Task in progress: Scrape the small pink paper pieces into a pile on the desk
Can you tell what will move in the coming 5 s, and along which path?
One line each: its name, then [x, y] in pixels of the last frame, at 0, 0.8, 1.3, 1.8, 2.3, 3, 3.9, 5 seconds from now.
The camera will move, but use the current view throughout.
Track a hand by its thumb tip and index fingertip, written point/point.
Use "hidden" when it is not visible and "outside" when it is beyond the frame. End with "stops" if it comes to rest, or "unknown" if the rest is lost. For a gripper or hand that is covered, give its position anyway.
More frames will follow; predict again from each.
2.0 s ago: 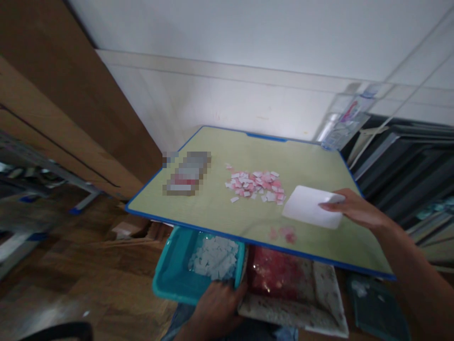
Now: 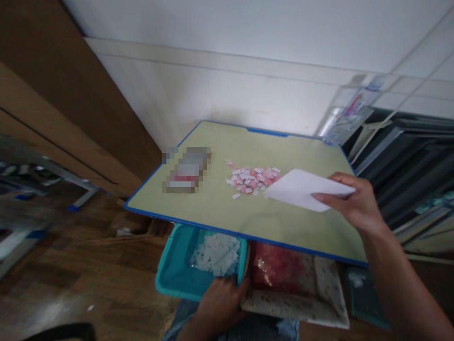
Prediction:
white plastic scraper: [306, 190] [295, 182] [294, 185] [278, 192] [265, 199] [286, 180] [290, 181] [284, 184]
left hand: [244, 308]/[248, 282] [239, 311]/[246, 291] stops
right hand: [312, 195]/[319, 195] [302, 180]/[304, 183] [300, 184]/[304, 187] [287, 189]/[288, 191] [274, 200]/[275, 200] [292, 180]/[293, 182] [296, 181]/[299, 184] [290, 185]/[293, 188]

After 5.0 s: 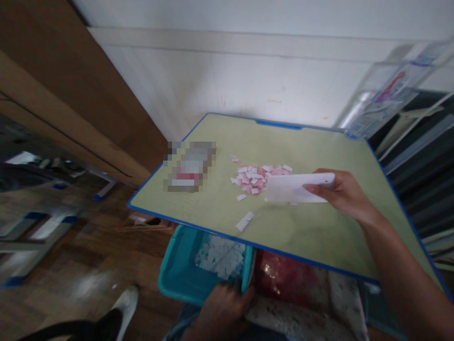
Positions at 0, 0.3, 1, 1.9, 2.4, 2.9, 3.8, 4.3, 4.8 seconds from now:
white plastic scraper: [298, 188] [287, 198] [262, 216] [273, 192] [272, 196] [259, 219] [285, 188] [286, 189] [289, 187]
pile of pink and white paper pieces: [258, 178] [260, 177] [260, 177] [260, 177] [260, 177] [260, 177] [246, 181] [243, 180] [259, 176]
left hand: [246, 318]/[249, 295] [246, 318]/[252, 292] [251, 318]/[252, 292] [249, 319]/[251, 296] [251, 319]/[251, 297] [246, 318]/[250, 294] [242, 320]/[250, 293] [246, 311]/[248, 295] [242, 306]/[248, 293]
right hand: [305, 189]/[308, 192] [295, 199]/[294, 198] [272, 216]/[274, 220] [283, 196]/[280, 197] [281, 198]/[279, 201] [268, 220]/[274, 229] [292, 190]/[287, 187] [293, 188]/[291, 190] [294, 186]/[293, 189]

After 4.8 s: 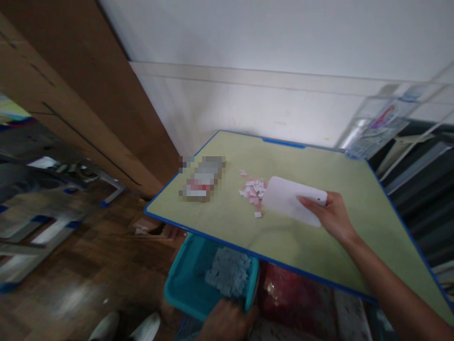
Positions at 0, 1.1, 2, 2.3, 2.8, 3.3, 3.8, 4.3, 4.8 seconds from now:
white plastic scraper: [294, 201] [287, 211] [269, 220] [262, 230] [287, 198] [290, 199] [291, 199] [292, 201] [298, 199]
pile of pink and white paper pieces: [255, 191] [255, 191] [255, 191] [255, 191] [255, 191] [253, 192] [266, 189] [269, 190] [268, 191]
right hand: [300, 201]/[298, 203] [294, 209]/[291, 212] [277, 221]/[277, 227] [270, 229]/[274, 238] [295, 202]/[291, 201] [296, 201]/[292, 201] [298, 204]/[292, 201] [300, 206]/[292, 202] [308, 204]/[300, 202]

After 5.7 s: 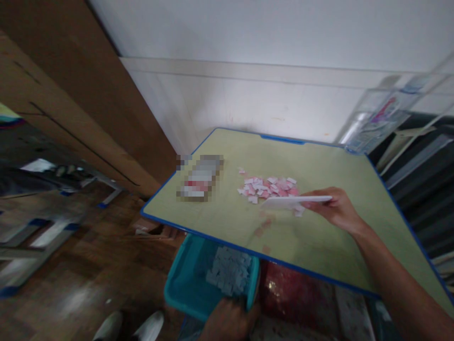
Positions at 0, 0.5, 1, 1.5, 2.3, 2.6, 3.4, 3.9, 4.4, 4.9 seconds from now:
white plastic scraper: [295, 202] [291, 209] [269, 203] [274, 221] [293, 232] [288, 231] [317, 195] [348, 206] [338, 213] [329, 220]
left hand: [247, 328]/[253, 313] [246, 331]/[255, 311] outside/[253, 313] [246, 331]/[255, 310] outside/[254, 312] outside/[252, 313] [242, 320]/[254, 306] [242, 320]/[255, 309] [241, 322]/[254, 307] [243, 328]/[253, 306]
right hand: [303, 206]/[296, 203] [300, 211]/[294, 210] [277, 207]/[269, 205] [283, 221]/[273, 220] [303, 227]/[305, 234] [298, 223]/[302, 232] [332, 198]/[331, 197] [362, 209]/[356, 205] unknown

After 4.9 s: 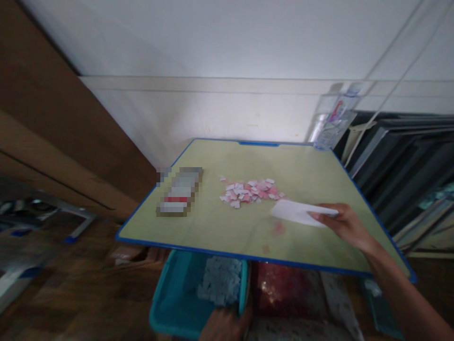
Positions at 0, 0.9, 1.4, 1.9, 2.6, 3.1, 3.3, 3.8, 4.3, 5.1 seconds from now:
white plastic scraper: [303, 213] [283, 226] [294, 244] [301, 221] [310, 193] [308, 203] [297, 209] [250, 231] [251, 224] [274, 195]
left hand: [240, 338]/[249, 312] outside/[251, 306] outside/[251, 314] outside/[252, 319] outside/[248, 318] outside/[249, 315] outside/[249, 316] outside/[250, 312] outside/[251, 316] outside/[251, 318]
right hand: [313, 217]/[308, 220] [293, 223]/[288, 223] [303, 244]/[301, 248] unknown

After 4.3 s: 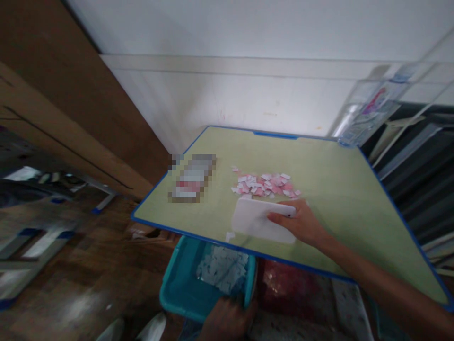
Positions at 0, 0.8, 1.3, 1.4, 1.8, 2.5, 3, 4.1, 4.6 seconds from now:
white plastic scraper: [263, 220] [292, 191] [320, 189] [322, 190] [331, 190] [324, 196] [332, 194] [325, 196] [328, 208]
right hand: [269, 216]/[276, 226] [297, 191]/[295, 193] [325, 186]/[326, 187] [326, 187]/[329, 191] [334, 189]/[339, 195] [328, 196]/[335, 202] [334, 194]/[345, 201] [331, 194]/[334, 197] [333, 207]/[338, 213]

